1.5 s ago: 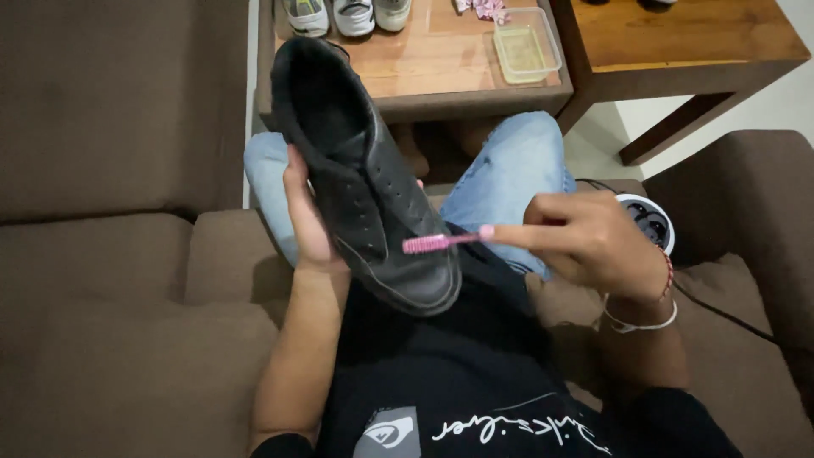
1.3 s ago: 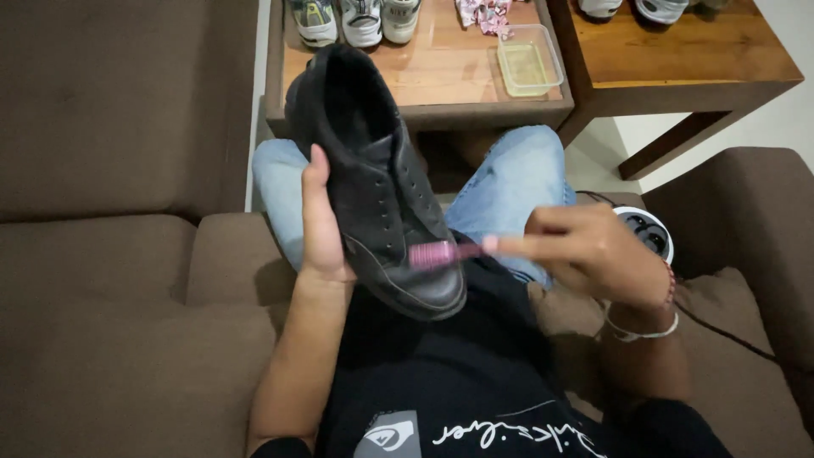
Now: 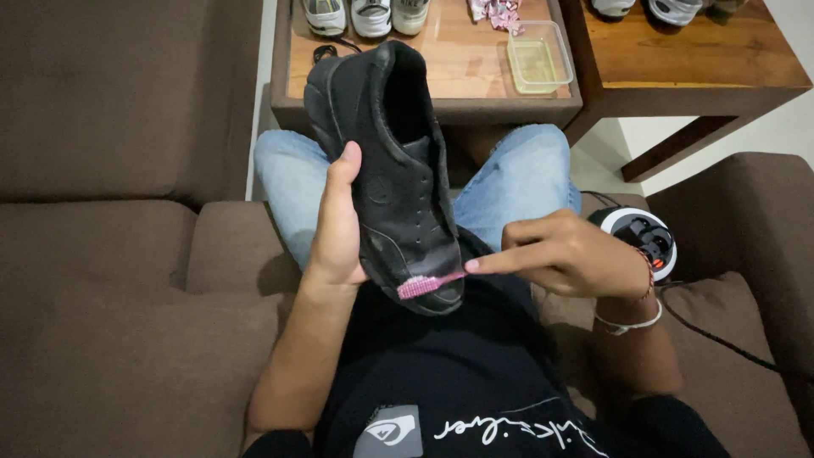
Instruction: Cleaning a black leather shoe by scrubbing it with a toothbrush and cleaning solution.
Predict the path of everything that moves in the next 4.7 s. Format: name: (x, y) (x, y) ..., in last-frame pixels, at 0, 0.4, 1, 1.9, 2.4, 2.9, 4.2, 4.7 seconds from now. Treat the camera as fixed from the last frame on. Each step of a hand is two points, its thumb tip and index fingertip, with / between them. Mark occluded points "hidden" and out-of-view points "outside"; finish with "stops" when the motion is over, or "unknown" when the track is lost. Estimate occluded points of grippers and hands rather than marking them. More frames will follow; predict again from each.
black leather shoe: (388, 178) (380, 171) (389, 182) (396, 187) (396, 186) (403, 188) (412, 192) (413, 192)
pink toothbrush: (458, 275) (451, 263) (475, 262) (483, 282) (479, 260) (462, 258) (475, 221) (471, 232)
left hand: (351, 132)/(400, 137) (353, 139)/(391, 141) (342, 145)/(398, 136) (344, 150)/(396, 142) (346, 148)/(399, 138) (362, 161)/(412, 149) (370, 161)/(422, 149) (377, 164)/(427, 156)
right hand: (501, 258)/(472, 268) (500, 247)/(463, 254) (523, 247)/(493, 252) (535, 256)/(507, 271) (524, 252)/(500, 251) (514, 237)/(482, 245) (528, 213)/(499, 212) (528, 221)/(497, 226)

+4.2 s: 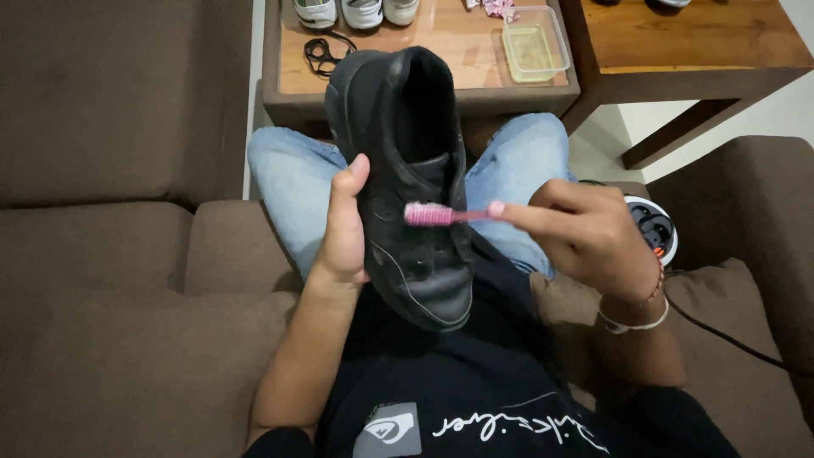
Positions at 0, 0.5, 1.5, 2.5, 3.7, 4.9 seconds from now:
black leather shoe: (404, 188) (406, 189) (404, 188) (409, 192) (409, 206) (406, 196)
pink toothbrush: (469, 216) (466, 228) (465, 240) (463, 267) (487, 208) (491, 196)
left hand: (361, 158)/(414, 144) (368, 161)/(419, 151) (366, 158)/(421, 147) (375, 138)/(428, 150) (358, 142)/(415, 142) (363, 137)/(416, 148)
right hand: (524, 206)/(493, 207) (524, 215)/(492, 221) (520, 223)/(486, 235) (513, 242)/(482, 260) (539, 201)/(504, 207) (538, 200)/(509, 193)

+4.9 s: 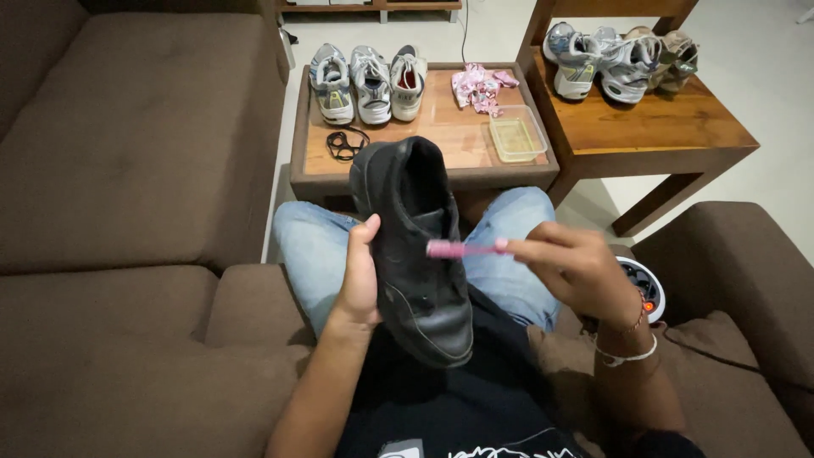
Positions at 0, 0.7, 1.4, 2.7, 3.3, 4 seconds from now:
pink toothbrush: (481, 249) (468, 269) (454, 290) (475, 249) (478, 277) (493, 247)
left hand: (378, 205)/(420, 214) (361, 203)/(400, 201) (377, 199)/(427, 209) (386, 210)/(414, 213) (375, 206)/(416, 208) (368, 209)/(412, 208)
right hand: (520, 252)/(495, 246) (507, 258)/(480, 263) (502, 268)/(469, 280) (516, 245)/(490, 246) (522, 263)/(490, 266) (532, 249)/(508, 243)

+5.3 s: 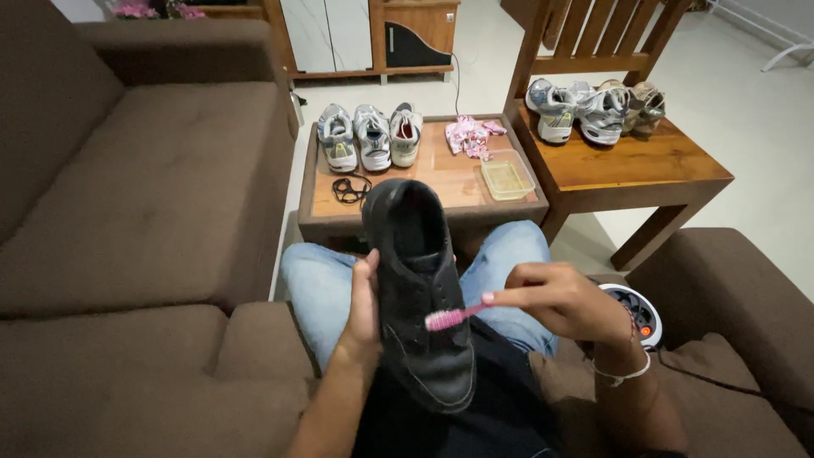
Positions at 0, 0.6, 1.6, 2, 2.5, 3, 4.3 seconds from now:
pink toothbrush: (473, 310) (486, 273) (486, 282) (487, 281) (479, 299) (483, 273) (482, 309)
right hand: (510, 288)/(480, 298) (525, 269)/(498, 266) (522, 280)/(499, 282) (525, 275)/(502, 281) (517, 289)/(493, 297) (522, 273)/(497, 276) (523, 301)/(492, 303)

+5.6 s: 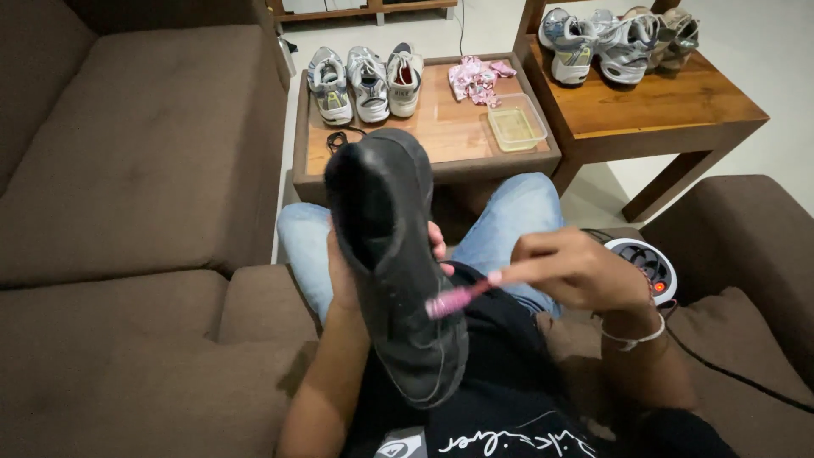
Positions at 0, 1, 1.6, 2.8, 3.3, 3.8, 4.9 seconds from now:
black leather shoe: (397, 265) (396, 234) (415, 222) (445, 227) (445, 227) (415, 236) (402, 242)
pink toothbrush: (477, 290) (455, 268) (475, 247) (491, 246) (492, 259) (483, 245) (480, 260)
left hand: (361, 200)/(424, 198) (370, 211)/(384, 197) (405, 235)/(368, 186) (448, 248)/(404, 178) (438, 248)/(405, 182) (383, 225)/(409, 201) (347, 212)/(399, 199)
right hand: (517, 267)/(488, 283) (502, 248)/(467, 263) (520, 235)/(491, 244) (534, 234)/(506, 243) (542, 242)/(509, 251) (537, 236)/(499, 242) (532, 246)/(499, 257)

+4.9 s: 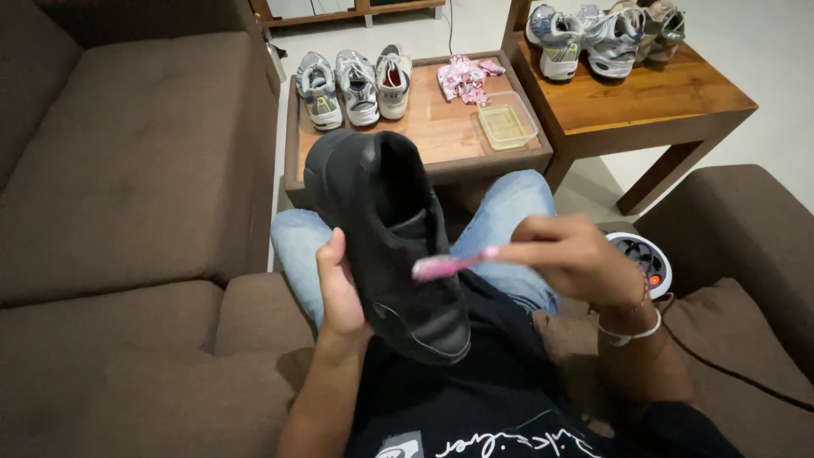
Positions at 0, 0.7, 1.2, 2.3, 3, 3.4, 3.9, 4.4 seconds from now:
black leather shoe: (388, 247) (394, 263) (380, 244) (433, 216) stops
pink toothbrush: (467, 262) (481, 304) (438, 215) (488, 182) (489, 195) (477, 239) (524, 168) (484, 223)
left hand: (332, 219)/(383, 203) (321, 218)/(382, 196) (308, 216)/(391, 186) (445, 273)/(405, 189) (442, 275)/(406, 193) (442, 278)/(406, 199) (448, 288)/(414, 203) (448, 279)/(411, 198)
right hand: (518, 246)/(485, 258) (511, 279)/(482, 275) (448, 270)/(434, 241) (531, 197)/(506, 186) (532, 201)/(501, 200) (533, 227)/(495, 236) (568, 186)/(542, 172) (543, 224)/(506, 226)

